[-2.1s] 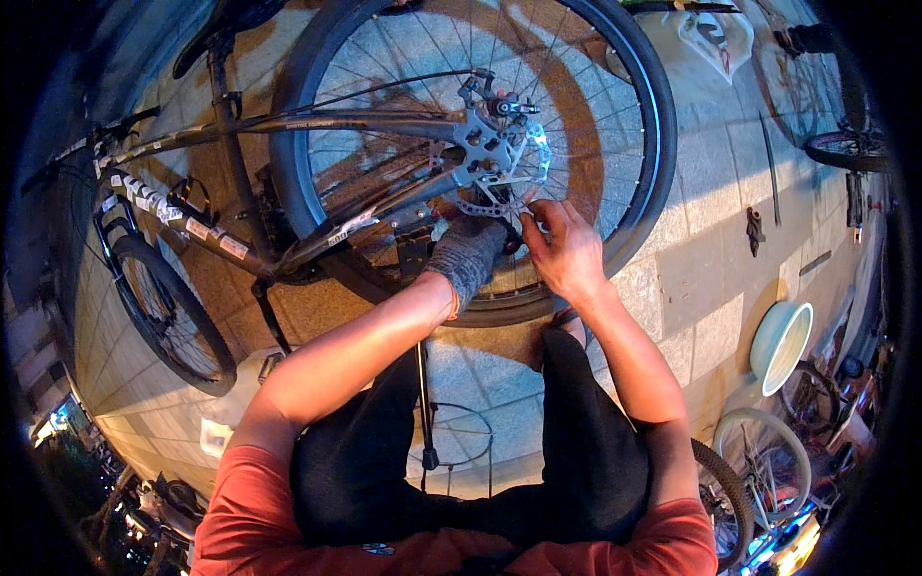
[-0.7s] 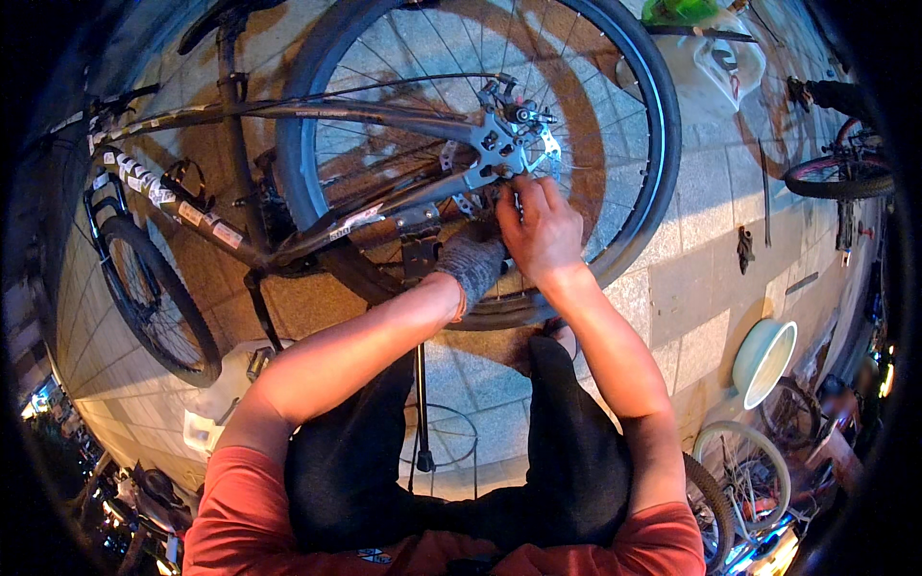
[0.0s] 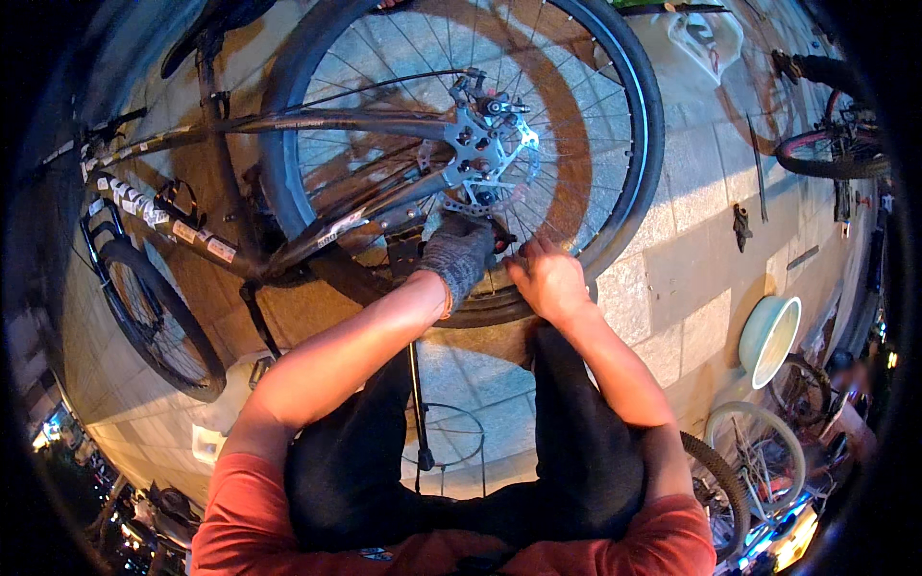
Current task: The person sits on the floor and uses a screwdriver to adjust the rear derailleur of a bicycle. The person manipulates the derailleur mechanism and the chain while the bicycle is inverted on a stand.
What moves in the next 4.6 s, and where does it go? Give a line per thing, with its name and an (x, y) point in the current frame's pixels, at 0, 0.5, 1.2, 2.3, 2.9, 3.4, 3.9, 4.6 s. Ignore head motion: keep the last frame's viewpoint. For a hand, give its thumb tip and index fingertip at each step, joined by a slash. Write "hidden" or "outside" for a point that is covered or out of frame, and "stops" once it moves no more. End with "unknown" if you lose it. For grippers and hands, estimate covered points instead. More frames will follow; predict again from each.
left hand: (489, 227)/(487, 239) (491, 221)/(493, 231) (487, 212)/(496, 218) (476, 208)/(485, 212) (472, 205)/(474, 209) (444, 254)/(464, 248) (187, 427)/(197, 407) (155, 522)/(158, 506)
right hand: (517, 258)/(531, 253) (551, 225)/(561, 221) (498, 191)/(505, 172) (496, 182)/(505, 171) (499, 177)/(509, 168) (590, 260)/(594, 255) (575, 370)/(573, 378) (615, 401)/(608, 407)

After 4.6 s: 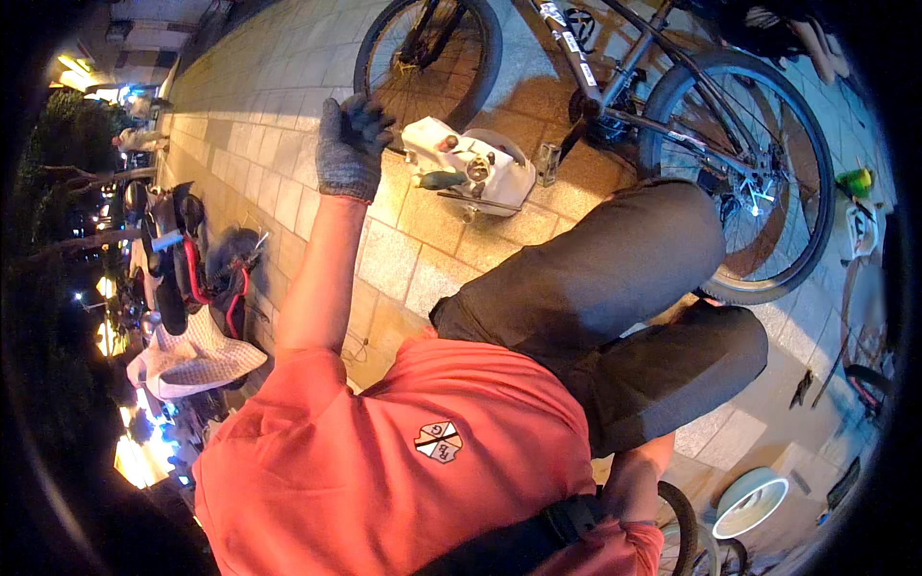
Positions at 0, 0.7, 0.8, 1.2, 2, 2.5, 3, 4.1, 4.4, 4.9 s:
black-handled screwdriver: hidden hidden hidden hidden (435, 59) outside (748, 256) (762, 243) (765, 236) (763, 231)
left hand: (325, 105)/(361, 101) (499, 136)/(492, 126) (489, 147)/(485, 138) (509, 133)/(507, 129) (450, 90)/(465, 85) outside (748, 259)/(757, 247) (761, 230)/(767, 242) (760, 221)/(764, 233) (764, 232)/(765, 239)
right hand: (663, 414)/(652, 418) (670, 328)/(665, 334) (660, 302)/(656, 309) (667, 304)/(663, 310) (634, 383)/(626, 384) (793, 461)/(792, 448) (748, 271)/(724, 268) (775, 243)/(776, 255) (774, 229)/(776, 240) (771, 223)/(773, 232)

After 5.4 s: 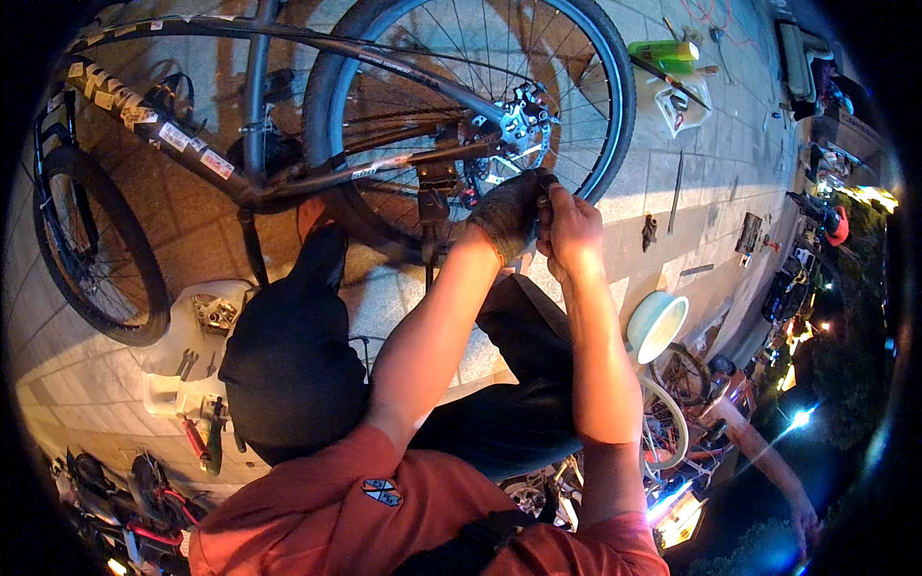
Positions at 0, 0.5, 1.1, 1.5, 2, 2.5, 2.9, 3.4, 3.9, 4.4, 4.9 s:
black-handled screwdriver: (546, 189) (539, 201) (546, 194) (527, 210) (519, 187) (537, 196) (550, 202) (550, 192) stops
left hand: (551, 206)/(556, 202) (539, 186)/(550, 193) (544, 178)/(550, 192) (535, 207)/(531, 207) (507, 189)/(520, 189) (530, 175)/(538, 185) (536, 179)/(546, 185) (537, 166)/(554, 185) (531, 163)/(550, 179) (534, 171)/(546, 197) (540, 169)/(550, 191)
right hand: (549, 187)/(542, 209) (539, 222)/(560, 214) (555, 205)/(567, 219) (526, 222)/(525, 225) (522, 212)/(540, 210) (546, 218)/(558, 214) (539, 209)/(563, 215) (553, 201)/(570, 208) (556, 184)/(558, 202) (551, 196)/(538, 218) (557, 195)/(566, 216)

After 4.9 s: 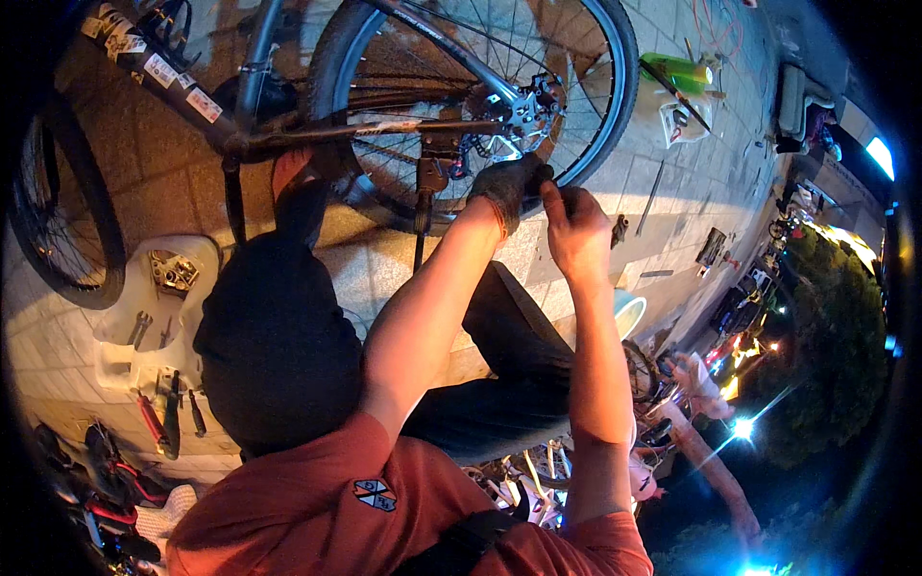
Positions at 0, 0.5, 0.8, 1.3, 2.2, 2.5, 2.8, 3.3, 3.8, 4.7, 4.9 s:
black-handled screwdriver: (543, 176) (536, 174) (535, 176) (512, 170) (731, 279) (673, 228) (679, 232) (668, 225) (657, 222) (675, 246) (618, 227)
rear derailleur: (461, 163) (461, 163) (461, 163) hidden hidden (448, 162) (449, 164) (453, 171) (469, 174) (447, 150) (453, 158)
left hand: (543, 156)/(548, 178) (531, 145)/(532, 169) (536, 160)/(537, 182) (490, 142)/(498, 155) (471, 148)/(471, 156) (452, 166)/(431, 172) (451, 171)/(427, 162) (469, 188)/(461, 171) (517, 203)/(523, 220) (451, 149)/(408, 132) (454, 151)/(414, 135)
right hand: (558, 185)/(560, 206) (542, 179)/(555, 199) (547, 181)/(534, 199) (521, 169)/(525, 175) (734, 279)/(718, 276) (672, 245)/(649, 243) (671, 253)/(656, 252) (662, 245)/(654, 246) (660, 242)/(650, 248) (683, 269)/(663, 258) (631, 244)/(618, 241)

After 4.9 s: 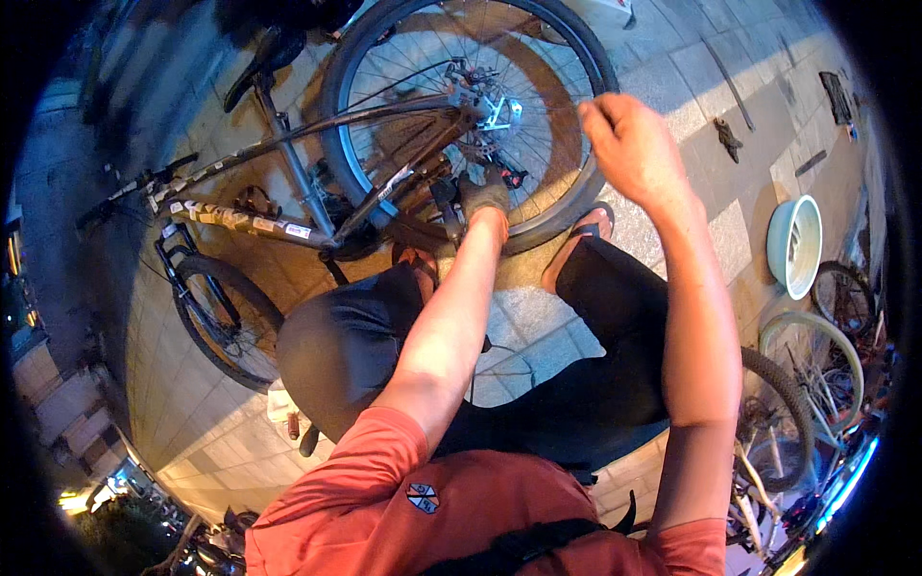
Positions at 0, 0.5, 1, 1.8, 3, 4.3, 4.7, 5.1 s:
black-handled screwdriver: (568, 107) (533, 143) (523, 136) (521, 132) (469, 172) hidden hidden hidden
yellow-handled screwdriver: hidden hidden hidden hidden hidden hidden (299, 444) (208, 512)
left hand: (492, 167)/(465, 176) (516, 159)/(521, 151) (530, 149)/(536, 144) (519, 139)/(527, 141) (457, 147)/(470, 153) (281, 438)/(289, 431) (292, 440)/(300, 431) (232, 526)/(218, 513)
right hand: (587, 107)/(598, 120) (528, 138)/(535, 139) (522, 134)/(528, 133) (512, 127)/(526, 144) (495, 228)/(504, 213) (569, 258)/(570, 273) (551, 290)/(547, 295) (525, 315)/(525, 318)

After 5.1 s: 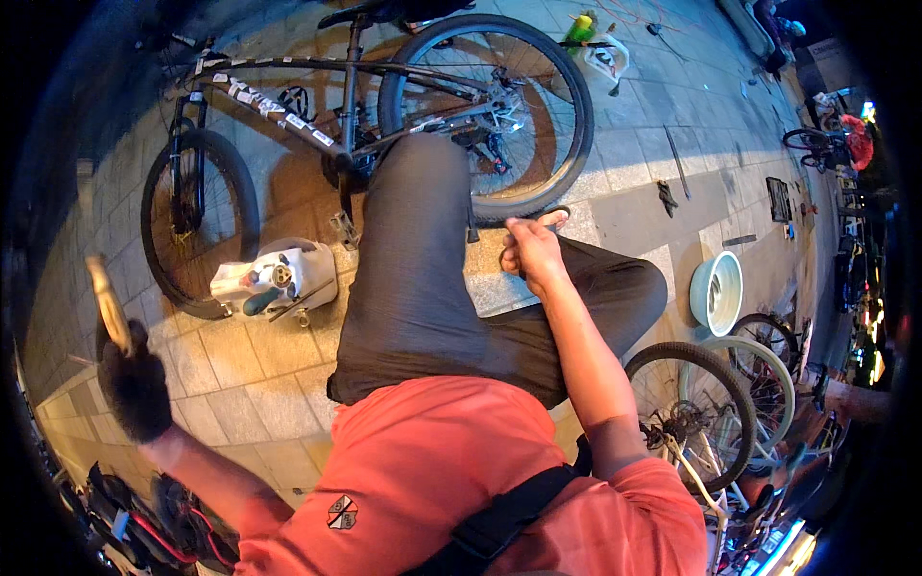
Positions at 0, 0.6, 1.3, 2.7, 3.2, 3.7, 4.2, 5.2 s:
yellow-handled screwdriver: (111, 310) (563, 126) (537, 138) (533, 136) (541, 137) (527, 129) (529, 131) (536, 128)
left hand: (128, 347)/(121, 321) (557, 159)/(558, 169) (527, 134)/(538, 135) (529, 138)/(537, 138) (543, 144)/(545, 142) (536, 138)/(540, 135) (535, 135)/(543, 138) (531, 126)/(538, 135)
right hand: (511, 220)/(506, 231) (566, 140)/(569, 145) (535, 130)/(540, 124) (529, 123)/(539, 130) (535, 122)/(548, 130) (524, 122)/(528, 115) (526, 129)/(534, 124) (533, 117)/(536, 128)

